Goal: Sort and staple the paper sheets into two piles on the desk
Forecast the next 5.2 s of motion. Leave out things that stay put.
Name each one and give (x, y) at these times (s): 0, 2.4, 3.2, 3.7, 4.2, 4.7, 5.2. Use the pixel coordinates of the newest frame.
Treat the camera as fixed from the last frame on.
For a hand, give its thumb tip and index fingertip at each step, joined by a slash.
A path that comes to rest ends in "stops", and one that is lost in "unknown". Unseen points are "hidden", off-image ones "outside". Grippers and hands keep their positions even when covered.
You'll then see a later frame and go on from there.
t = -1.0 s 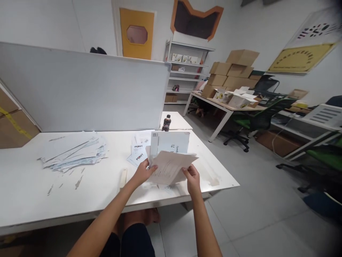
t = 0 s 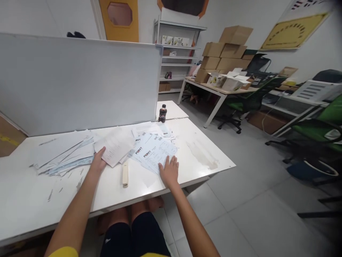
bunch of white and blue forms: (152, 152) (180, 121) (158, 136) (155, 137) (154, 140) stops
white sheets with faint print: hidden hidden hidden hidden hidden (66, 160) (102, 171)
left hand: (106, 148)/(107, 145) (115, 141)/(117, 139) (120, 145)/(122, 144) (128, 141)/(127, 137) (92, 163)/(84, 157) (82, 157)/(79, 157) unknown
right hand: (160, 164)/(169, 157) (180, 129)/(179, 125) (173, 135)/(176, 133) (173, 138)/(171, 136) (164, 172)/(167, 164) (162, 187)/(165, 175) (163, 187)/(165, 175)

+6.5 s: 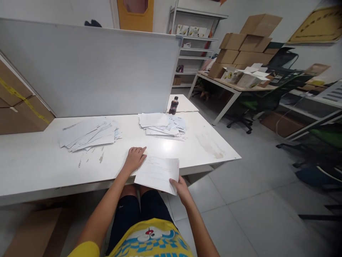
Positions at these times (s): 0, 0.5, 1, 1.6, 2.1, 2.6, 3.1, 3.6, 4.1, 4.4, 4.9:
white sheets with faint print: (158, 173) (157, 171) (166, 127) stops
plain white sheets: hidden hidden hidden hidden (85, 138) (85, 146) (126, 156) (152, 170) (165, 173) (168, 176) (166, 173)
left hand: (145, 155)/(147, 149) (145, 156)/(145, 152) (145, 157)/(144, 153) (126, 146)/(125, 140) (90, 135)/(92, 136) (106, 146)/(103, 140) (118, 166)/(122, 164) (151, 184)/(146, 178) (157, 182)/(156, 180) (163, 184)/(162, 185) (160, 181)/(160, 182)
right hand: (170, 178)/(169, 174) (172, 173)/(169, 169) (174, 134)/(180, 131) (164, 150)/(169, 144) (163, 149)/(168, 144) (163, 148)/(168, 143) (163, 147)/(168, 141) (169, 145)/(164, 145) (181, 176)/(176, 173) (184, 179)/(181, 175) (181, 177)/(179, 173)

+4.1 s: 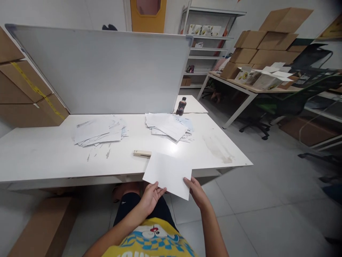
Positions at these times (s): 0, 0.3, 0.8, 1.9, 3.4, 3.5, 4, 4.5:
plain white sheets: (168, 173) (172, 176) (169, 173) (152, 170) (193, 92) (177, 104) (172, 129) (172, 129)
white sheets with blue print: hidden hidden hidden hidden hidden hidden (101, 132) (107, 149)
left hand: (159, 181)/(158, 179) (165, 184)/(164, 185) (162, 180)/(162, 181) (150, 177)/(149, 180) (106, 141)/(96, 135) (105, 139)/(97, 132) (102, 135)/(100, 134) (95, 157)/(103, 153)
right hand: (184, 177)/(179, 173) (187, 181)/(184, 176) (184, 178)/(182, 174) (154, 161)/(146, 153) (182, 113)/(177, 105) (170, 116)/(166, 112) (175, 146)/(175, 140) (157, 168)/(152, 169)

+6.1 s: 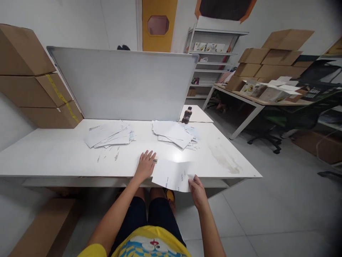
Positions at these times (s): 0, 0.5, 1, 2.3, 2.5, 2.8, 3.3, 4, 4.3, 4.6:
white sheets with blue print: (173, 175) (174, 174) (171, 172) (186, 134) (179, 134) stops
left hand: (154, 163)/(156, 154) (155, 165)/(156, 154) (154, 163)/(156, 155) (152, 162)/(151, 153) (152, 163)/(151, 153) (127, 151)/(123, 143) (97, 140)/(98, 143) (111, 131)/(106, 130) (113, 131)/(107, 130) (110, 130)/(108, 132)
right hand: (188, 178)/(188, 172) (183, 178)/(183, 172) (182, 177)/(181, 170) (194, 139)/(196, 138) (187, 140)/(193, 139) (177, 158)/(181, 153) stops

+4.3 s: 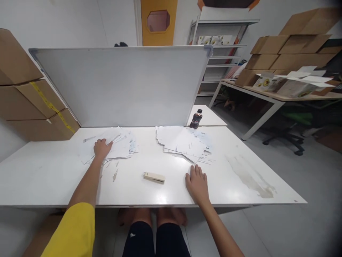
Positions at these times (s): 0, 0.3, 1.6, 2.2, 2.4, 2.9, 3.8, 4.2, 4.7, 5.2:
cream stapler: (154, 177) (154, 177) (154, 177) (154, 177) (154, 177) (152, 175) (158, 183) (153, 183) stops
white sheets with lines of text: (106, 143) (105, 139) (192, 194) (185, 197) (181, 196) (183, 195) (191, 147) stops
left hand: (112, 142)/(105, 140) (108, 143)/(106, 144) (168, 205)/(171, 191) (162, 211)/(168, 198) (160, 196)/(165, 187) (165, 190)/(165, 176) (156, 186)/(157, 179) (118, 158)/(118, 151) (101, 155)/(102, 156) (100, 156)/(101, 157)
right hand: (188, 174)/(192, 167) (188, 174)/(192, 166) (190, 209)/(195, 196) (182, 215)/(184, 205) (179, 214)/(180, 207) (186, 210)/(185, 197) (197, 162)/(198, 161) (189, 172)/(193, 163) (191, 170)/(191, 166) (191, 170)/(191, 167)

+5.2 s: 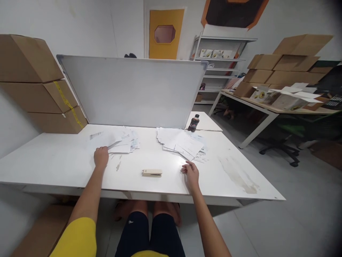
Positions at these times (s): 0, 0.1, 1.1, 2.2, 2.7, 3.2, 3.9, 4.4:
cream stapler: (152, 173) (152, 173) (152, 173) hidden (153, 173) (159, 172) hidden hidden
plain white sheets: (107, 140) (107, 140) (111, 176) (161, 190) (182, 191) (184, 184) (179, 186) (178, 185)
left hand: (107, 148)/(107, 150) (106, 149)/(107, 151) (114, 185)/(110, 181) (161, 208)/(164, 211) (155, 184)/(159, 180) (158, 178)/(164, 170) stops
right hand: (186, 164)/(186, 162) (186, 165)/(186, 163) (185, 166)/(184, 164) (178, 200)/(175, 194) (197, 193)/(198, 183) (200, 190)/(200, 180) (193, 192)/(192, 182) (194, 192)/(195, 180)

